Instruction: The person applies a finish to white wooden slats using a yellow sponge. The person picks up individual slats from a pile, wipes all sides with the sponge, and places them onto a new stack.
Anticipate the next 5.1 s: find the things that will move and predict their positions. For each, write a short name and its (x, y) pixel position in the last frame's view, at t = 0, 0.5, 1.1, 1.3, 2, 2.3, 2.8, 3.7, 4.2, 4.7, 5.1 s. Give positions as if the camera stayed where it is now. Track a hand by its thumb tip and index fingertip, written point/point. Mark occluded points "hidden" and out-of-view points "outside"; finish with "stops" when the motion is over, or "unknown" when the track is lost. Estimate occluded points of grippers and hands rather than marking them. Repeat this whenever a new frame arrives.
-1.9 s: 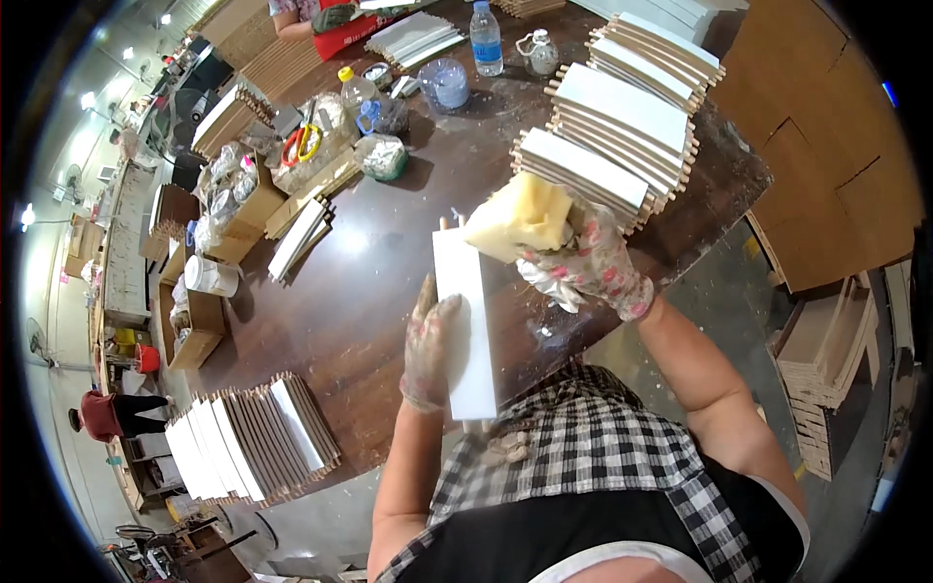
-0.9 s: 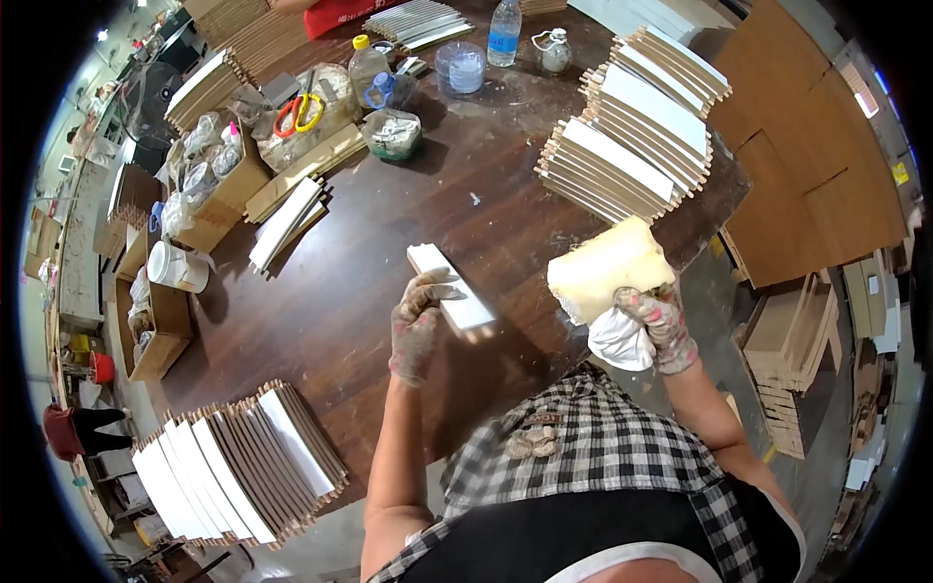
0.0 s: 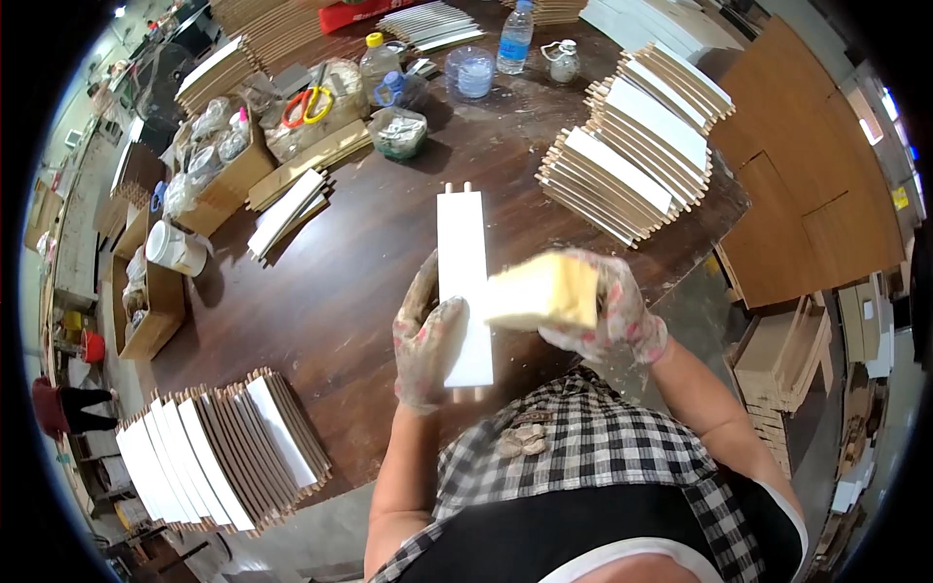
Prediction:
yellow sponge: (544, 293) (572, 216) (572, 298) (565, 259) (544, 271) (600, 268) (665, 260) (527, 159) (522, 209) (588, 236) (582, 246)
white rag: (588, 319) (592, 282) (598, 300) (600, 306) (585, 314) (629, 319) (672, 313) (560, 221) (563, 261) (615, 297) (608, 306)
white wooden slat with dowels: (465, 289) (489, 287) (459, 240) (409, 288) (287, 419) hidden hidden hidden hidden hidden hidden
white wooden slat with dowels: hidden hidden hidden hidden hidden hidden (576, 161) (467, 299) (455, 273) (424, 251) (451, 284)
left hand: (459, 301)/(439, 259) (485, 306)/(466, 255) (453, 253)/(435, 231) (409, 304)/(398, 286) (292, 433)/(264, 416) (521, 232)/(529, 194) (575, 178)/(572, 153) (456, 296)/(427, 251) (441, 257)/(421, 228) (438, 255)/(437, 241) (441, 280)/(445, 260)
right hand: (553, 331)/(544, 269) (579, 257)/(576, 209) (598, 321)/(573, 260) (598, 258)/(570, 246) (564, 288)/(548, 260) (610, 299)/(604, 250) (668, 286)/(669, 249) (555, 191)/(530, 164) (531, 246)/(523, 186) (639, 229)/(580, 224) (637, 243)/(584, 230)

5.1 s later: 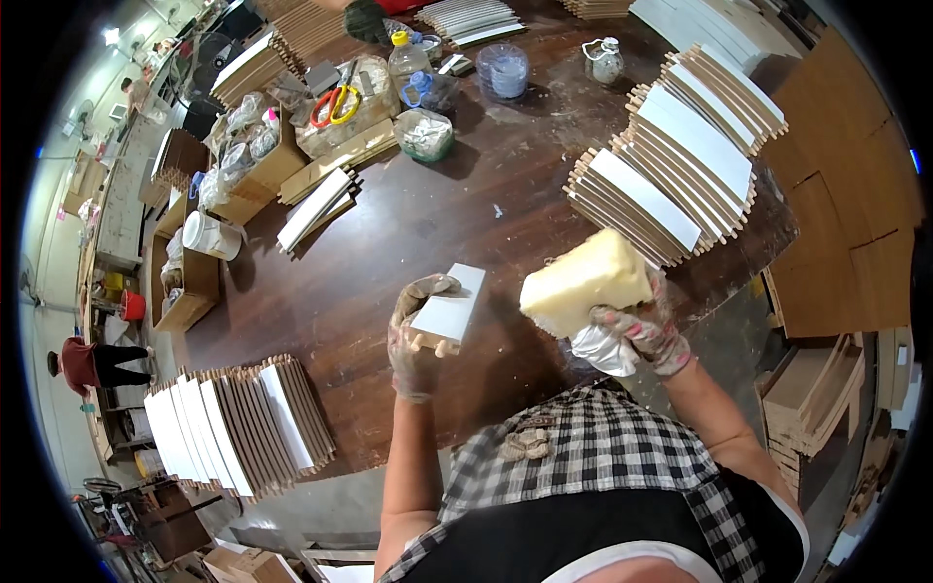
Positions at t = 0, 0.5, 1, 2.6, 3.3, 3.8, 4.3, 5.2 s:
yellow sponge: (586, 281) (554, 333) (531, 221) (565, 204) (522, 226) (552, 258) (558, 307) (597, 268)
white rag: (604, 350) (582, 318) (557, 283) (568, 296) (534, 304) (583, 324) (597, 365) (620, 340)
white wooden slat with dowels: (448, 308) (436, 285) (462, 308) (522, 327) (547, 339) (421, 284) (421, 281) (440, 302)
left hand: (437, 303)/(445, 282) (439, 295)/(382, 252) (460, 305)/(437, 261) (531, 357)/(537, 320) (542, 315)/(534, 272) (392, 261)/(418, 243) (389, 253)/(426, 245) (445, 317)/(452, 297)
right hand: (645, 286)/(593, 262) (565, 371)/(553, 304) (538, 256)/(537, 210) (592, 233)/(578, 203) (539, 270)/(536, 210) (577, 278)/(564, 214) (566, 348)/(563, 275) (642, 255)/(608, 252)

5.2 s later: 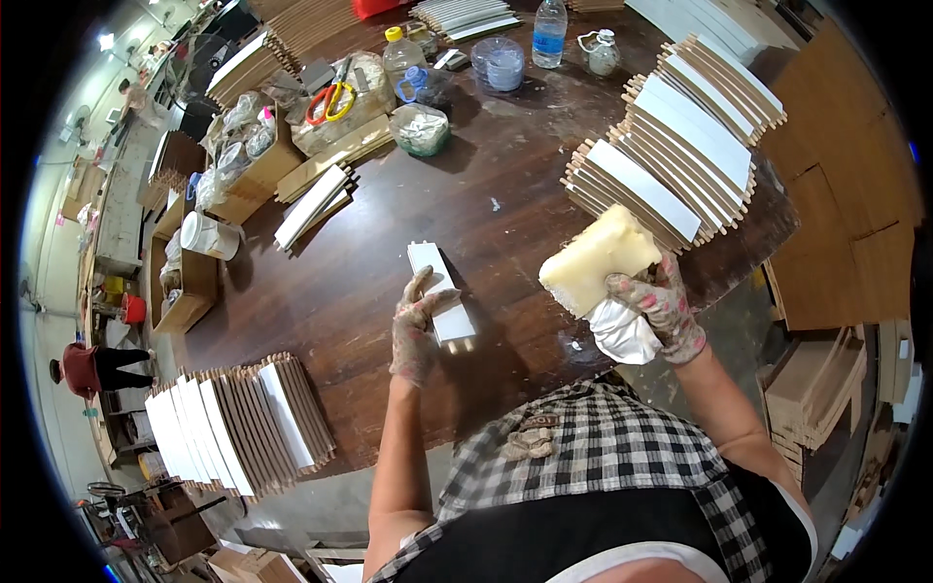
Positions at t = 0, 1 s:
yellow sponge: (599, 259) (541, 306)
white rag: (622, 332) (575, 364)
white wooden slat with dowels: (440, 294) (432, 272)
left hand: (446, 309)/(453, 290) (420, 288)/(420, 265)
right hand: (645, 246)/(610, 243) (550, 353)/(553, 276)

